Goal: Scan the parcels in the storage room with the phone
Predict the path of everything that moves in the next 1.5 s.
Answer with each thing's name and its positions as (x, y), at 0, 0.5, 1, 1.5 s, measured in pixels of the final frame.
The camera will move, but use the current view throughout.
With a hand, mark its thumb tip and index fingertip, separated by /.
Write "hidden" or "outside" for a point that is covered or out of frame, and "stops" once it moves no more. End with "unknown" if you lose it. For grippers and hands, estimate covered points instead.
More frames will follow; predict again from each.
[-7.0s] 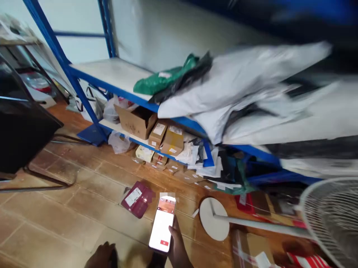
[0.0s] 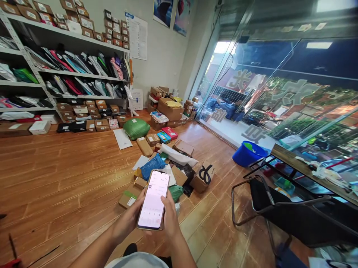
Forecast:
smartphone: (154, 199) (152, 198) (152, 195) (143, 192)
left hand: (145, 198)/(151, 181) (143, 203)/(150, 182) (142, 199)/(149, 180) (128, 213)/(139, 180)
right hand: (160, 194)/(157, 185) (157, 202)/(155, 187) (151, 207)/(153, 183) (149, 200)/(145, 180)

